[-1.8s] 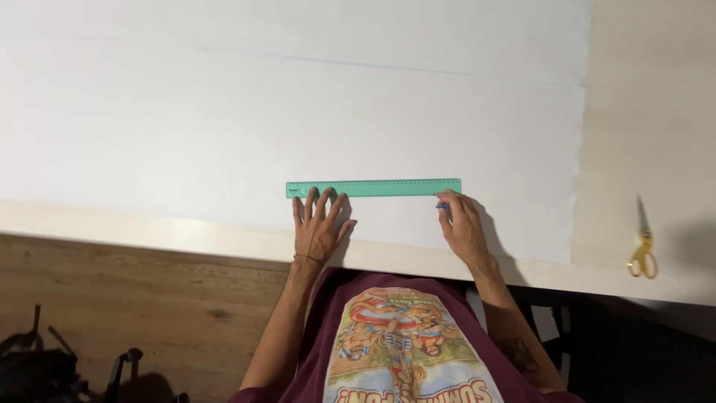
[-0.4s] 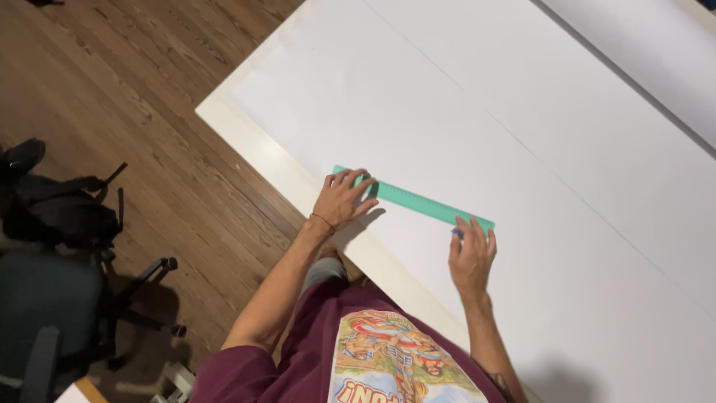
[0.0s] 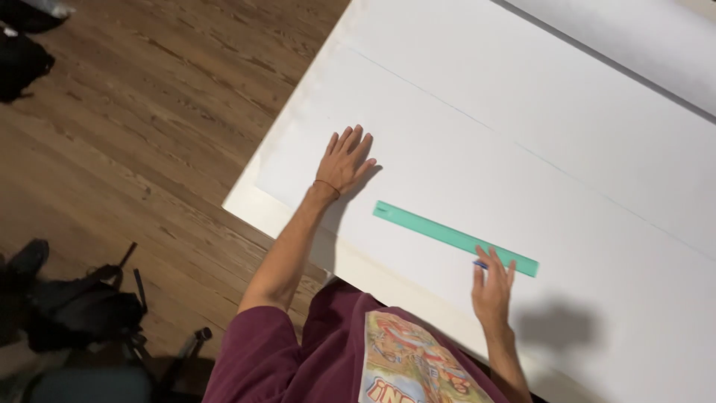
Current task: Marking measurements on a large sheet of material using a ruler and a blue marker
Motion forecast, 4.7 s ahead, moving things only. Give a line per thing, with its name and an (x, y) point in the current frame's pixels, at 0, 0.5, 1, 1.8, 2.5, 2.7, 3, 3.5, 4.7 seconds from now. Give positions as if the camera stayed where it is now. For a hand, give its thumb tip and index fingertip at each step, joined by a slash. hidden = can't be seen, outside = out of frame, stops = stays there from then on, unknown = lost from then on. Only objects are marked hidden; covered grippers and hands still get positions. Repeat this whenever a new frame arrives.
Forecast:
green plastic ruler: (455, 238) (408, 197) (363, 163) (361, 159) stops
round blue marking chalk: (480, 264) (427, 225) (393, 196) (405, 195) (358, 137) (353, 137) (356, 140) stops
left hand: (376, 161)/(370, 134) (299, 148)/(281, 121) (333, 170)/(334, 145) (331, 165)/(329, 141) stops
right hand: (475, 265)/(475, 257) (422, 224)/(425, 221) (389, 194)/(392, 192) (403, 195)/(404, 192) (354, 139)/(360, 132) (348, 140)/(354, 135) (350, 143)/(355, 138) (351, 148)/(355, 140) (356, 146)/(358, 139)

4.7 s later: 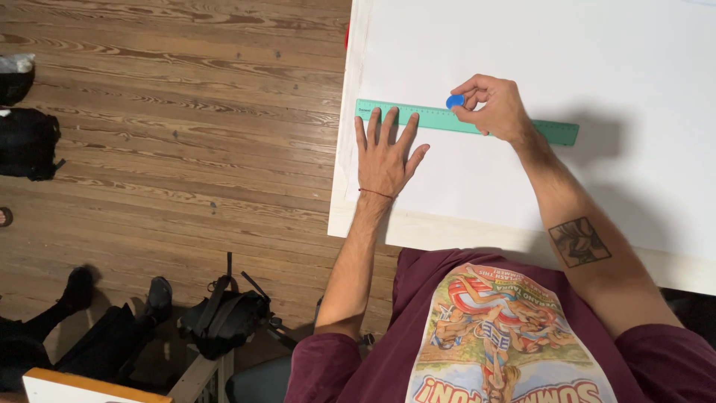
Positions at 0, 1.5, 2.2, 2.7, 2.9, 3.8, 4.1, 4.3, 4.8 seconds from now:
green plastic ruler: (467, 122) hidden (466, 122) (464, 122) (465, 123) (478, 66) stops
round blue marking chalk: (455, 102) (453, 102) (454, 103) (460, 91) (462, 91) (487, 45) (491, 36) (478, 46) (466, 46)
right hand: (454, 109)/(453, 98) (452, 110)/(451, 94) (451, 112)/(452, 101) (456, 98)/(460, 88) (459, 95)/(462, 87) (483, 54)/(487, 38) (487, 44)/(493, 31) (472, 53)/(476, 42) (461, 57)/(465, 42)

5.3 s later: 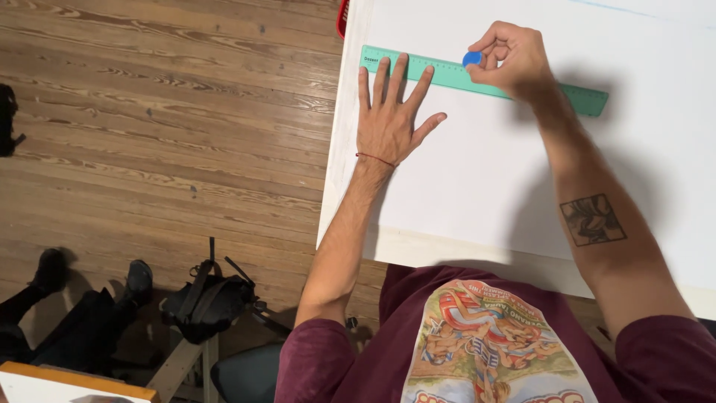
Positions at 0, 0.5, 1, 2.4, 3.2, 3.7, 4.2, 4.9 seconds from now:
round blue marking chalk: (472, 59) (474, 54) (474, 53) (532, 68) (560, 80) stops
right hand: (468, 69)/(472, 55) (471, 64)/(477, 53) (469, 63)/(478, 53) (529, 78)/(535, 65) (554, 91)/(564, 77) (552, 89)/(564, 77) (558, 85)/(564, 71) (556, 86)/(564, 77)

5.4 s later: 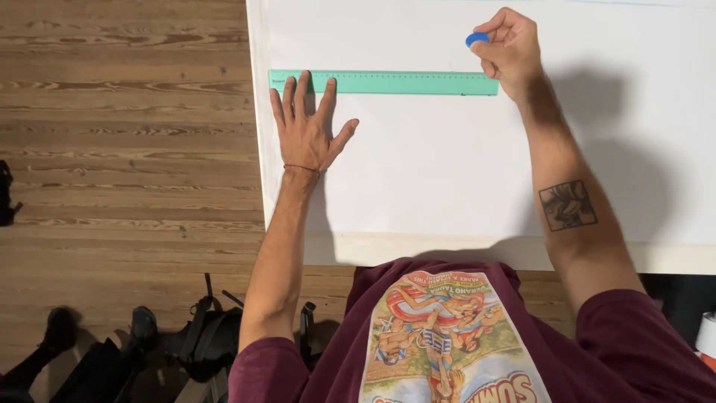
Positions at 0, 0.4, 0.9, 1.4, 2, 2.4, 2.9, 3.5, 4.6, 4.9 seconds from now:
green plastic ruler: (384, 82) (383, 84) (408, 92) (557, 97) (568, 90) (571, 88) (570, 87) (566, 87) stops
round blue marking chalk: (477, 39) (487, 57) (543, 111) (616, 120) (636, 111) (592, 69) (553, 68) (545, 67) (564, 45) (665, 33)
left hand: (358, 120)/(333, 80) (357, 121)/(333, 81) (377, 133)/(358, 91) (515, 147)/(506, 100) (515, 144)/(507, 95) (518, 145)/(509, 95) stops
right hand: (472, 44)/(479, 38) (484, 63)/(491, 54) (534, 117)/(551, 104) (604, 123)/(625, 108) (628, 114)/(644, 104) (587, 76)/(602, 63) (557, 71)/(558, 63) (547, 69)/(550, 65) (562, 45)/(570, 38) (669, 35)/(676, 28)

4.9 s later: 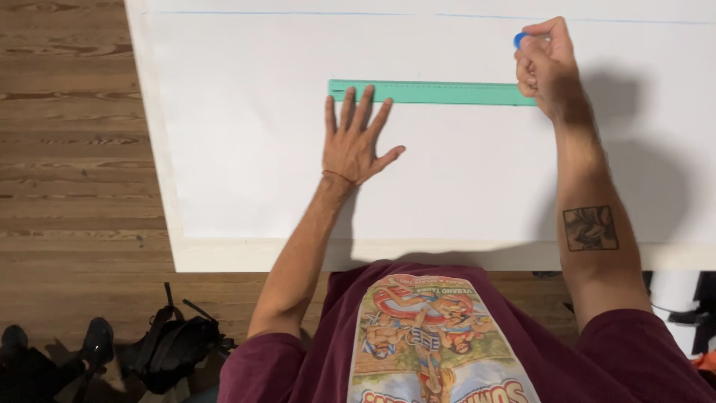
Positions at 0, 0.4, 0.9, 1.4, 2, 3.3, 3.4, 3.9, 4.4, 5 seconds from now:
green plastic ruler: (436, 93) (435, 94) (432, 93) (433, 92) (439, 90) (609, 106) (615, 99) (626, 93) stops
round blue marking chalk: (521, 40) (516, 72) (508, 80) (509, 78) (520, 64) (702, 135) (708, 123) outside outside (625, 69)
left hand: (406, 149)/(389, 99) (404, 151)/(388, 100) (404, 150)/(388, 100) (404, 149)/(388, 98) (407, 146)/(391, 95) (557, 157)/(556, 111) (564, 154)/(560, 107) (571, 152)/(564, 101) stops
right hand: (525, 42)/(529, 36) (518, 76)/(520, 68) (508, 82)/(512, 78) (504, 81)/(510, 77) (515, 63)/(525, 62) (708, 135)/(700, 124) (715, 125)/(705, 108) outside outside/(714, 105) (624, 71)/(621, 60)

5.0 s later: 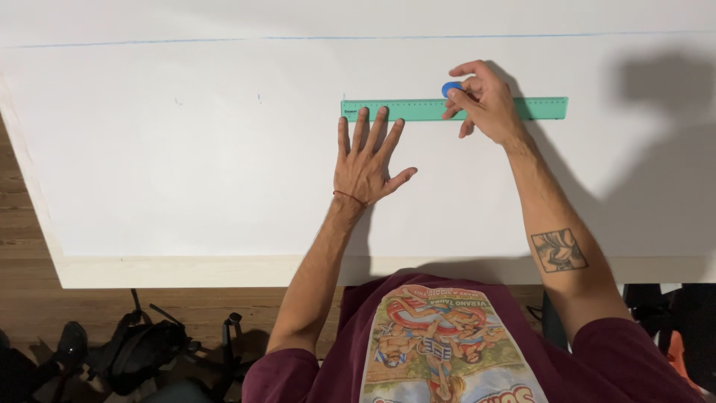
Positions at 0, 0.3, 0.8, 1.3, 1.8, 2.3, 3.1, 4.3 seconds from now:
round blue marking chalk: (452, 88) (441, 91) (439, 91) (440, 88) (439, 87) (464, 66) (527, 90) (527, 88)
right hand: (448, 90)/(450, 79) (440, 93)/(443, 92) (437, 92)/(440, 91) (437, 90)/(439, 88) (435, 92)/(437, 90) (460, 65)/(471, 59) (529, 93)/(533, 89) (526, 94)/(529, 89)

